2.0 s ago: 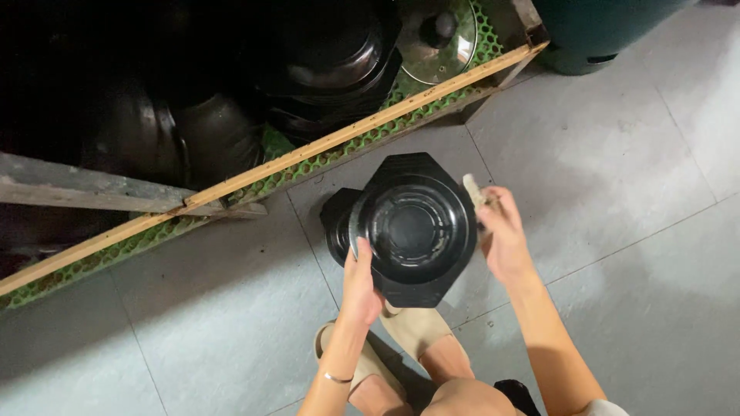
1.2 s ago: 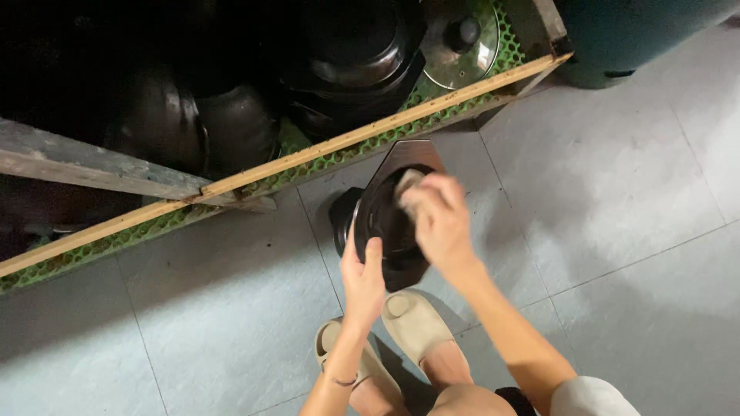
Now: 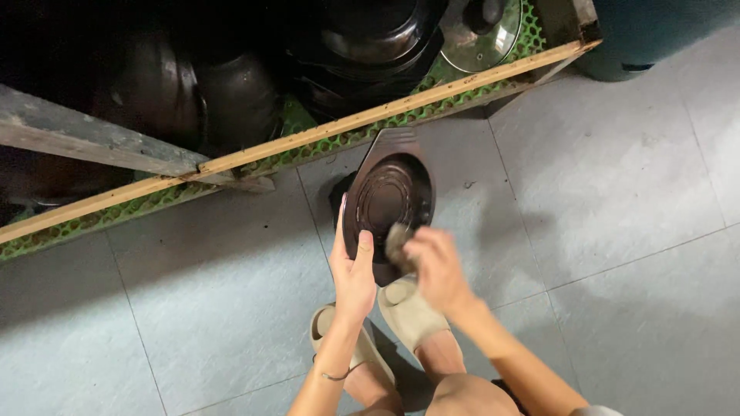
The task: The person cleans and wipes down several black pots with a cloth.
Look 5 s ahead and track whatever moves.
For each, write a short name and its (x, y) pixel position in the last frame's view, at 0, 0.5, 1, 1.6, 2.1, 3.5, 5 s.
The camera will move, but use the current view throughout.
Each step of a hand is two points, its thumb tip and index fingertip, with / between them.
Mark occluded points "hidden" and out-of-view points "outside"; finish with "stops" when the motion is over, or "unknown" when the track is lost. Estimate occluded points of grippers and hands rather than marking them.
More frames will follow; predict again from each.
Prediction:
beige cleaning cloth: (399, 244) (392, 241) (395, 237) (421, 241) (456, 36) (456, 31) (393, 221)
shallow black pot with handles: (390, 203) (403, 215) (390, 236) (374, 218) (348, 200) stops
shallow black pot with handles: (370, 21) (370, 21) (370, 21) (370, 21) (370, 21) (362, 8) (375, 209)
left hand: (368, 231)/(350, 198) (383, 236)/(370, 203) (362, 237)/(363, 224) (371, 254)/(341, 248) (313, 97)/(275, 69) (300, 68)/(296, 75) (326, 237)/(333, 209)
right hand: (415, 256)/(409, 248) (413, 250)/(400, 237) (414, 253)/(396, 244) (421, 237)/(422, 223) outside (454, 8)/(459, 1) (405, 243)/(389, 239)

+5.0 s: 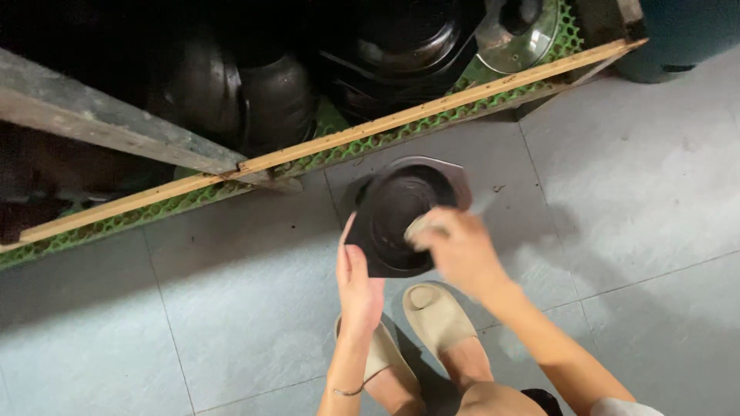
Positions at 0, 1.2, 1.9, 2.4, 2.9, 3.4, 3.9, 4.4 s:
beige cleaning cloth: (421, 229) (393, 215) (471, 177) (453, 218) (482, 194) (425, 181) (497, 197) (461, 235)
shallow black pot with handles: (407, 216) (421, 220) (436, 219) (440, 230) (426, 216) (401, 213) (397, 220) (443, 260)
left hand: (354, 242)/(361, 214) (381, 249)/(382, 216) (384, 250)/(390, 220) (385, 249)/(394, 224) (380, 249)/(383, 227) (357, 249)/(361, 227) (345, 251)/(347, 232) (409, 262)/(414, 247)
right hand: (432, 251)/(417, 247) (412, 222)/(397, 210) (475, 187)/(460, 181) (468, 228)/(450, 221) (486, 205)/(487, 190) (431, 200)/(416, 196) (488, 195)/(489, 181) (464, 261)/(460, 235)

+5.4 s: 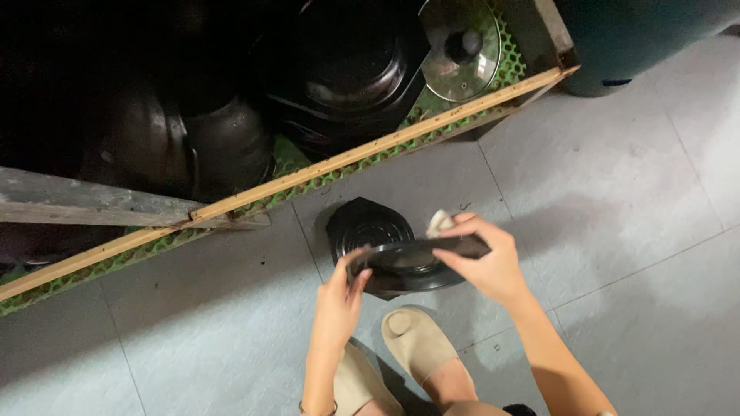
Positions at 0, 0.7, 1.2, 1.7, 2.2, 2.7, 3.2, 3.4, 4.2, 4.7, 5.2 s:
beige cleaning cloth: (441, 224) (437, 234) (453, 224) (473, 158) (451, 54) (452, 60) (469, 71) (470, 61) (417, 295) (316, 275) (333, 276)
shallow black pot with handles: (416, 265) (411, 270) (397, 272) (370, 248) stops
shallow black pot with handles: (349, 55) (349, 55) (349, 55) (349, 55) (349, 55) (320, 46) (314, 46) (297, 13) (332, 272) (338, 254) (331, 257)
left hand: (371, 271)/(365, 247) (368, 272)/(364, 246) (359, 267)/(351, 268) (343, 267)/(327, 255) (359, 272)/(340, 257) (365, 275)/(347, 261) (367, 276)/(348, 261) (360, 272)/(342, 257) (301, 291)/(329, 266) (315, 286)/(319, 261) (311, 279)/(311, 252)
right hand: (444, 249)/(451, 229) (440, 260)/(445, 237) (445, 222)/(454, 206) (470, 167)/(459, 157) (422, 36)/(434, 27) (418, 45)/(438, 45) (433, 32)/(457, 19) (459, 11)/(474, 6) (413, 327)/(403, 309) (344, 293)/(323, 287) (351, 285)/(336, 285)

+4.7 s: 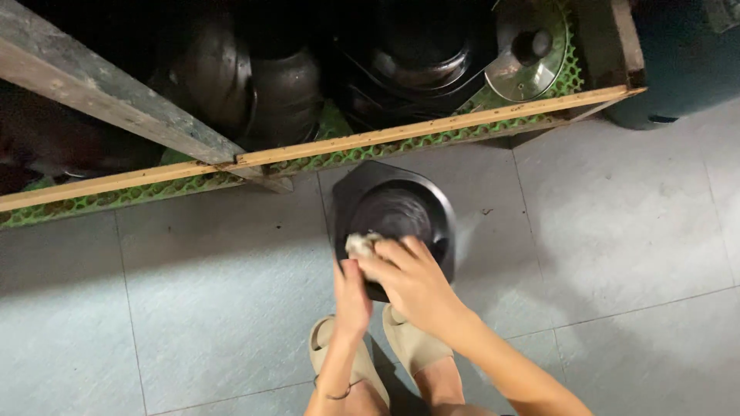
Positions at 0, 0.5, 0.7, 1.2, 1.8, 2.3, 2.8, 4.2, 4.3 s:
beige cleaning cloth: (363, 245) (379, 249) (415, 189) (430, 177) (398, 217) (483, 174) (417, 269) (410, 241) (431, 235)
shallow black pot with handles: (393, 226) (389, 227) (411, 229) (428, 241) (430, 242) (419, 235) (389, 205) (430, 222) (420, 221)
left hand: (350, 260)/(353, 238) (348, 251)/(349, 226) (372, 251)/(367, 227) (400, 267)/(387, 234) (395, 273)/(382, 241) (381, 258)/(369, 228) (364, 252)/(351, 227) (392, 256)/(384, 231) (386, 254)/(379, 229)
right hand: (386, 268)/(369, 258) (395, 262)/(382, 258) (415, 219)/(401, 210) (413, 205)/(416, 190) (399, 237)/(399, 216) (467, 194)/(477, 176) (413, 297)/(407, 279) (416, 268)/(405, 257) (451, 258)/(434, 252)

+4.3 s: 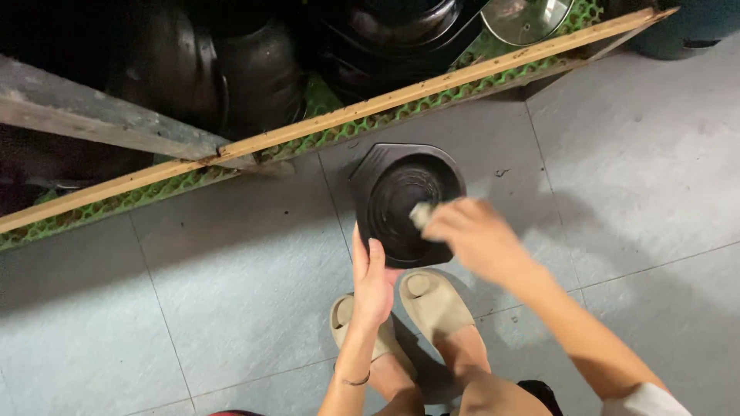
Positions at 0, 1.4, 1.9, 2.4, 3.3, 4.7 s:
beige cleaning cloth: (423, 216) (477, 189) (462, 211) (436, 196) (316, 307) (381, 180)
shallow black pot with handles: (408, 205) (429, 232) (420, 244) (421, 254) (309, 254) (380, 296)
left hand: (378, 241)/(370, 214) (388, 234)/(374, 203) (380, 235)/(372, 210) (405, 244)/(402, 228) (358, 236)/(368, 239) (389, 281)/(392, 275)
right hand: (446, 238)/(427, 234) (466, 235)/(468, 211) (449, 239)/(466, 221) (450, 225)/(437, 204) (343, 339)/(326, 340) (393, 213)/(386, 212)

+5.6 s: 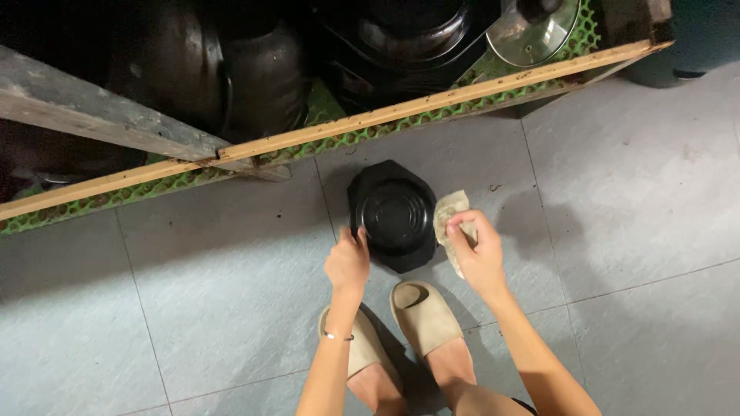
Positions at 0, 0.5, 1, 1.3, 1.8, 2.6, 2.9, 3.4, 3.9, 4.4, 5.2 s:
beige cleaning cloth: (452, 225) outside (502, 27) (517, 44) (464, 220) (360, 224) (395, 178) (456, 178) (453, 151) (379, 208) (415, 183)
shallow black pot with handles: (392, 215) (367, 173) stops
shallow black pot with handles: (410, 23) (410, 23) outside outside (360, 187) (379, 200) (401, 208) (419, 217) (424, 222) (413, 193) (417, 210)
left hand: (361, 230)/(351, 241) (361, 130)/(357, 119) (362, 66)/(355, 49) (361, 66)/(342, 45) (303, 212)/(315, 177) (336, 221)/(334, 197) (367, 220)/(363, 192) (390, 233)/(385, 205) (408, 253)/(408, 204) (391, 245)/(395, 205) (392, 236)/(384, 205)
right hand: (452, 228)/(454, 224) outside outside outside (444, 226)/(436, 236) (378, 245)/(360, 228) (415, 188)/(394, 179) (452, 184)/(458, 161) (456, 169)/(443, 145) (409, 230)/(387, 213) (416, 190)/(405, 193)

